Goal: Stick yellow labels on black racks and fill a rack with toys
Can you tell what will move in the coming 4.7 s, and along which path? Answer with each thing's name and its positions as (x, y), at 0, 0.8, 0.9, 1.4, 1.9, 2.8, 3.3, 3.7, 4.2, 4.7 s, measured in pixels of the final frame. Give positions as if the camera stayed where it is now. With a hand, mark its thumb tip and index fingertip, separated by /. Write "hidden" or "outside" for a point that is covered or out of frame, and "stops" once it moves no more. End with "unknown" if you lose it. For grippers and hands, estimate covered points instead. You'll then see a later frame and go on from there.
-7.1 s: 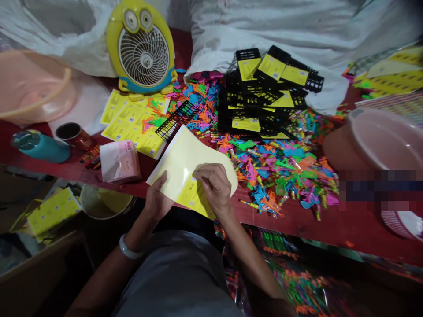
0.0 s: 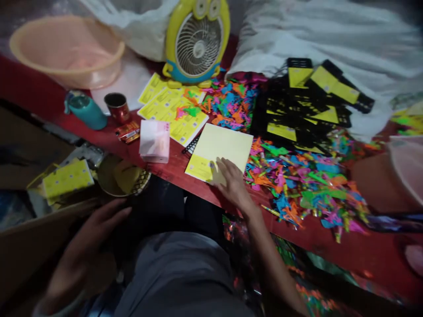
pale yellow label backing sheet: (220, 155) (229, 142) (218, 153) (221, 159) (219, 158) (104, 204) (121, 185) (128, 177) stops
yellow label: (202, 168) (217, 151) (206, 170) (208, 179) (201, 181) (231, 177) (206, 172) (203, 168) (201, 169) (199, 170)
right hand: (214, 178)/(216, 163) (242, 170)/(241, 153) (230, 180)/(228, 166) (213, 172)/(208, 164) (202, 175)/(194, 175) (233, 172)/(241, 170) (210, 167)/(220, 165) (207, 163)/(217, 162) (205, 165)/(215, 162) (203, 166)/(212, 162)

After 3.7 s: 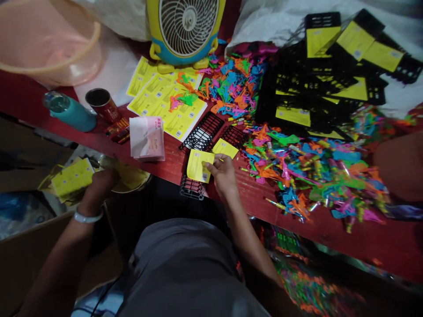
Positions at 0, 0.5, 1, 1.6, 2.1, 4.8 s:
yellow label: (200, 166) (199, 167) (198, 167) (199, 166) (210, 177) (225, 158)
black plastic rack: (194, 176) (195, 176) (195, 177) (196, 177) (214, 170) (222, 165)
right hand: (205, 161)/(216, 158) (203, 162)/(214, 157) (201, 162)/(211, 157) (203, 169)/(209, 176) (222, 159)/(215, 166) (221, 170)/(230, 158)

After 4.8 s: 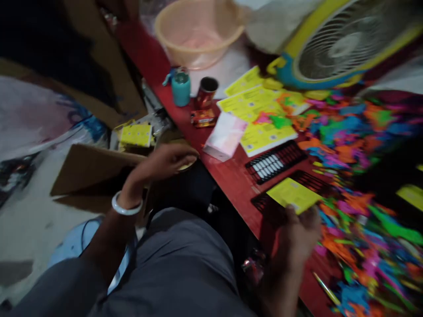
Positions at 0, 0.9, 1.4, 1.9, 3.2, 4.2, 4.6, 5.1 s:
black plastic rack: (286, 199) (269, 163) (272, 163) (302, 175) outside outside stops
black plastic rack: (305, 183) (278, 165) (284, 165) (327, 180) outside hidden hidden hidden
black plastic rack: (276, 162) (283, 156) (282, 157) (318, 165) hidden (262, 199) (256, 205) (265, 200)
green plastic toy: hidden hidden hidden hidden hidden hidden (291, 177) (286, 158)
left hand: (193, 160)/(196, 158) (260, 177)/(262, 163) (269, 173)/(266, 161) unknown
right hand: (284, 203)/(299, 198) (300, 166)/(312, 155) (273, 171)/(302, 162) (356, 183)/(347, 180) outside outside (288, 194)/(283, 194) (378, 223)/(369, 224)

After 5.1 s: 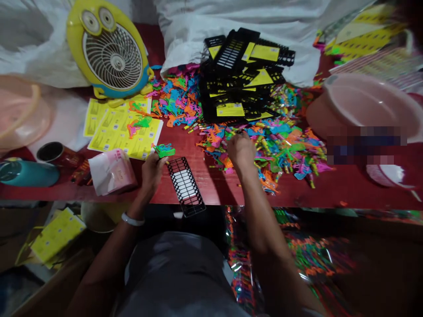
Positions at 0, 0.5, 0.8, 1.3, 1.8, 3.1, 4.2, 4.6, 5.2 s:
black plastic rack: (186, 186) (186, 186) (186, 186) (186, 186) (186, 186) (186, 186) (194, 181) (202, 181) (202, 181)
green plastic toy: (165, 151) (168, 149) (167, 149) (171, 149) (170, 151) (172, 151) (165, 174) (170, 176) (172, 177)
orange and pink plastic toy: hidden hidden (214, 133) (209, 142) (197, 147) (187, 149) (170, 166) (174, 167) (175, 167)
orange, green and yellow plastic toy: hidden hidden hidden hidden hidden hidden (194, 153) (195, 160) (186, 175)
left hand: (167, 158)/(163, 165) (168, 156)/(161, 164) (168, 155)/(164, 162) (171, 155)/(163, 163) (172, 154)/(165, 163) (169, 158)/(170, 156) (168, 185)/(166, 189) (172, 187)/(170, 191) (165, 173)/(168, 169)
right hand: (227, 141)/(228, 143) (222, 142)/(223, 144) (221, 143)/(223, 145) (201, 152)/(204, 153) (185, 151)/(189, 150) (183, 155)/(182, 151) (205, 165)/(207, 165) (185, 175)/(190, 170) (177, 186)/(176, 185)

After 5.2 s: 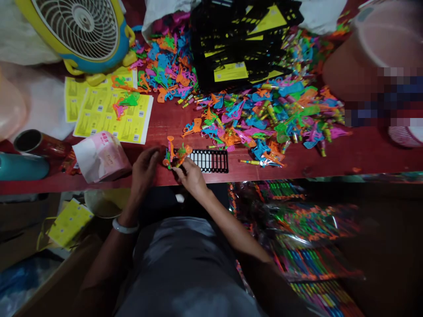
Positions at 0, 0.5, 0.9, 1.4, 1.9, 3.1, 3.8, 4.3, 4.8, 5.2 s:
orange, green and yellow plastic toy: (182, 155) (175, 160) (174, 157) (174, 152) (177, 146) hidden hidden hidden hidden hidden
orange and blue plastic toy: (193, 128) (193, 128) (193, 128) (211, 108) (186, 136) (179, 145) hidden hidden hidden hidden
left hand: (158, 154)/(162, 150) (177, 136)/(177, 140) (183, 152)/(178, 126) (178, 153)/(170, 122) (181, 148)/(170, 123) (181, 153)/(175, 123) (179, 165)/(160, 134) unknown
right hand: (174, 167)/(173, 166) (177, 170)/(171, 168) (181, 166)/(173, 166) (197, 125)/(197, 124) (178, 146)/(173, 142) (177, 148)/(173, 148) unknown

